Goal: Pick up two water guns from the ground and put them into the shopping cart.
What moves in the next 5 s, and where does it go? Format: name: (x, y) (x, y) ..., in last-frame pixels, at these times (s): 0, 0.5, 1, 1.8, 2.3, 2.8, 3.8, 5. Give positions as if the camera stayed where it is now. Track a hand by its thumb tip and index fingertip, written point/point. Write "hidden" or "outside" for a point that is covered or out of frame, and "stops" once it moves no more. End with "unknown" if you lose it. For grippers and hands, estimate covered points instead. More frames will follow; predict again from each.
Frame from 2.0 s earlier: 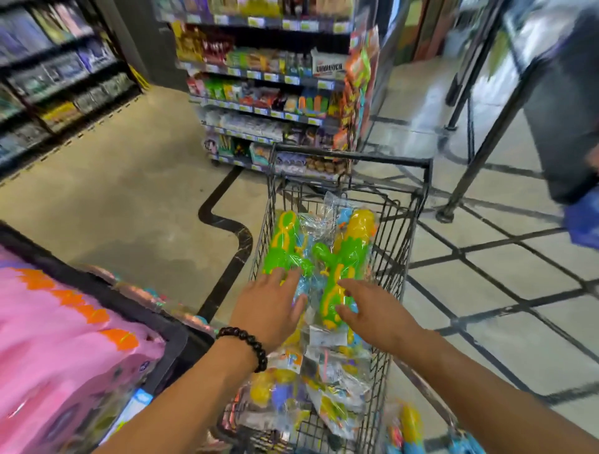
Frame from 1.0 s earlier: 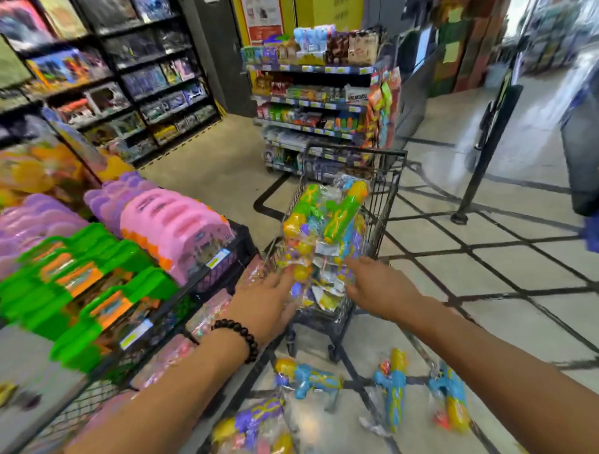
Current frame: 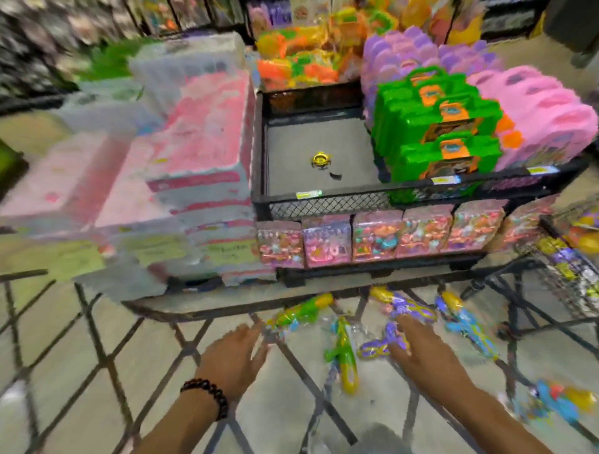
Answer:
green and yellow water gun in plastic bag: (301, 312) (301, 312) (301, 312) (301, 312) (301, 312) (306, 309) (309, 309) (367, 193)
green and yellow water gun in plastic bag: (344, 356) (344, 356) (344, 356) (344, 356) (344, 356) (345, 352) (334, 358) (417, 345)
left hand: (267, 342)/(263, 322) (222, 347)/(221, 329) (258, 277)/(263, 268) (280, 304)/(290, 297) (289, 321)/(298, 310) (296, 325)/(305, 306) (297, 327)/(307, 305) (339, 234)/(369, 179)
right hand: (390, 348)/(393, 320) (358, 334)/(363, 317) (353, 319)/(367, 307) (312, 347)/(323, 342) (324, 358)/(333, 352) (327, 357)/(340, 340) (319, 355)/(340, 341) (382, 305)/(469, 302)

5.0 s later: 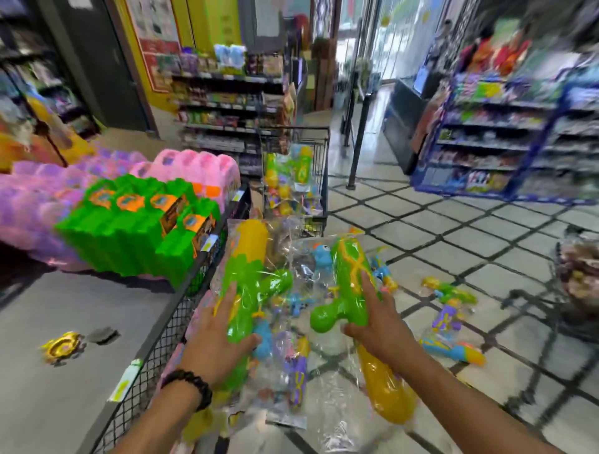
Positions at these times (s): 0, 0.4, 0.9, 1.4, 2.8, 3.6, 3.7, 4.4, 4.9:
green and yellow water gun in plastic bag: (244, 288) (242, 260) (272, 224) (302, 192) (290, 144) (281, 148) (279, 148) (283, 156) (283, 157)
green and yellow water gun in plastic bag: (365, 318) (365, 283) (390, 242) (406, 204) (353, 147) (323, 154) (320, 155) (318, 165) (319, 173)
left hand: (263, 337)/(233, 279) (259, 304)/(232, 245) (294, 255)/(270, 210) (325, 215)/(305, 178) (308, 149)/(292, 129) (293, 152)/(282, 137) (290, 151)/(280, 138) (292, 161)/(282, 148) (294, 159)/(281, 150)
right hand: (341, 327)/(364, 265) (336, 289)/(366, 230) (370, 242)/(397, 194) (395, 203)/(412, 163) (347, 139)/(356, 118) (316, 146)/(326, 131) (313, 147)/(323, 133) (310, 158)/(321, 146) (313, 165)/(322, 157)

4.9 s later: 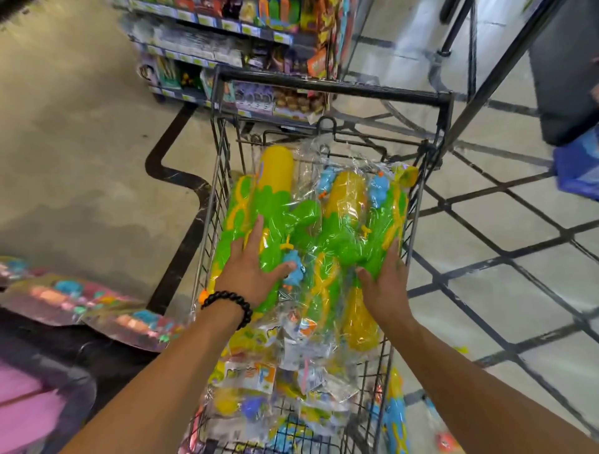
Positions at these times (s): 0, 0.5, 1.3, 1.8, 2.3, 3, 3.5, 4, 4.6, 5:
green and yellow water gun in plastic bag: (271, 213) (274, 214) (266, 228) (266, 228) (266, 228) (266, 228) (266, 228) (266, 228) hidden hidden
left hand: (297, 264)/(259, 214) (296, 264)/(261, 218) (297, 421)/(269, 319) unknown
right hand: (361, 266)/(398, 238) (363, 270)/(396, 245) (383, 419)/(390, 332) unknown

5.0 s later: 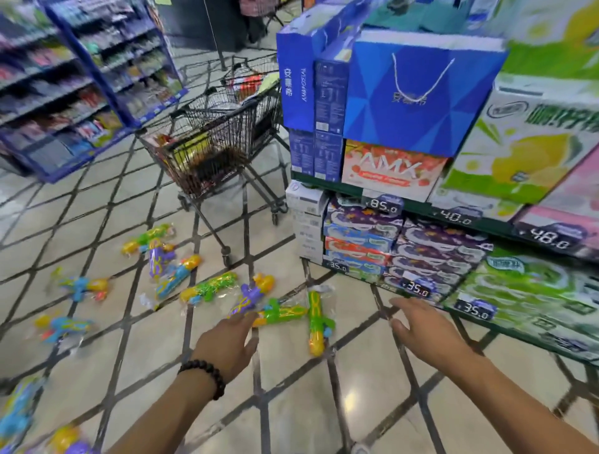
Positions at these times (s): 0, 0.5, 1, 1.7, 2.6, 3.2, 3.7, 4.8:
green and yellow water gun in plastic bag: (280, 314) (280, 314) (280, 314) (280, 314) (279, 309) (276, 304) (234, 265) outside
green and yellow water gun in plastic bag: (316, 323) (316, 323) (316, 323) (316, 323) (318, 319) (307, 299) (269, 250) (123, 214)
left hand: (257, 336)/(258, 312) (249, 291)/(251, 275) (251, 285)/(255, 271) (269, 319)/(272, 302) (278, 319)/(276, 301) (279, 307)/(273, 291) (239, 265)/(225, 249) (6, 310)/outside
right hand: (392, 320)/(390, 299) (360, 277)/(360, 264) (320, 295)/(326, 285) (308, 324)/(315, 312) (309, 333)/(317, 313) (299, 310)/(305, 287) (261, 262)/(263, 232) (121, 241)/(88, 182)

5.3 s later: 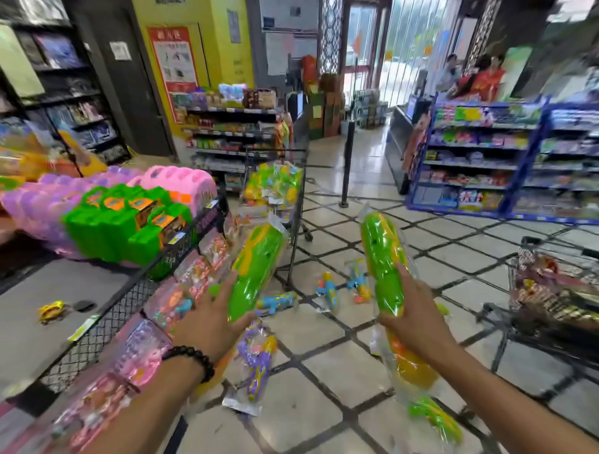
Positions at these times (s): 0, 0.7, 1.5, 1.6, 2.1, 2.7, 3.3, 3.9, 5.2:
green and yellow water gun in plastic bag: (243, 292) (254, 218) (254, 166) (251, 162) (249, 166) (254, 162) (251, 162) (250, 172) (249, 177)
green and yellow water gun in plastic bag: (393, 292) (337, 210) (310, 164) (305, 160) (287, 160) (285, 156) (283, 157) (273, 165) (273, 167)
left hand: (257, 310)/(232, 268) (260, 229)/(244, 203) (259, 172)/(247, 156) (257, 168)/(246, 153) (254, 168)/(244, 156) (260, 162)/(250, 152) (256, 161)/(246, 153) (254, 168)/(243, 163) (254, 172)/(243, 166)
right hand: (375, 318)/(397, 258) (327, 223)/(340, 183) (304, 171)/(312, 143) (300, 168)/(307, 141) (283, 165)/(288, 144) (281, 160)/(286, 142) (279, 161)/(283, 144) (271, 169)/(274, 152) (271, 170)/(273, 154)

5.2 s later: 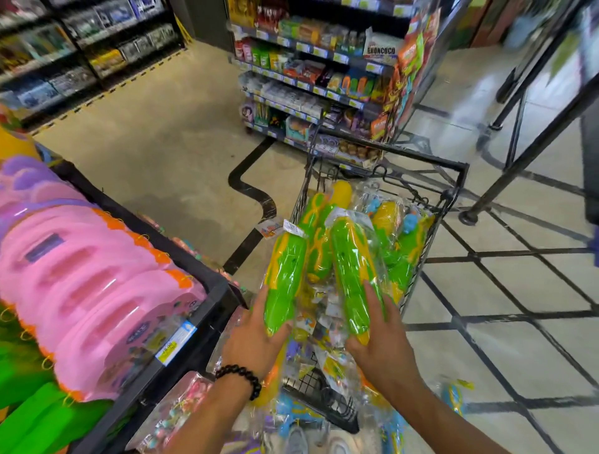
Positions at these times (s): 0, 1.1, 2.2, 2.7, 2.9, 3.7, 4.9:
green and yellow water gun in plastic bag: (280, 304) (311, 214) (308, 218) stops
green and yellow water gun in plastic bag: (358, 304) (346, 217) (344, 224) stops
left hand: (292, 321)/(266, 282) (319, 223)/(303, 197) (318, 237)/(313, 215) (304, 261)/(302, 230) (302, 269)/(301, 233) outside unknown
right hand: (347, 334)/(371, 279) (329, 231)/(352, 199) (330, 237)/(345, 213) (335, 256)/(345, 228) (338, 269)/(347, 235) outside unknown

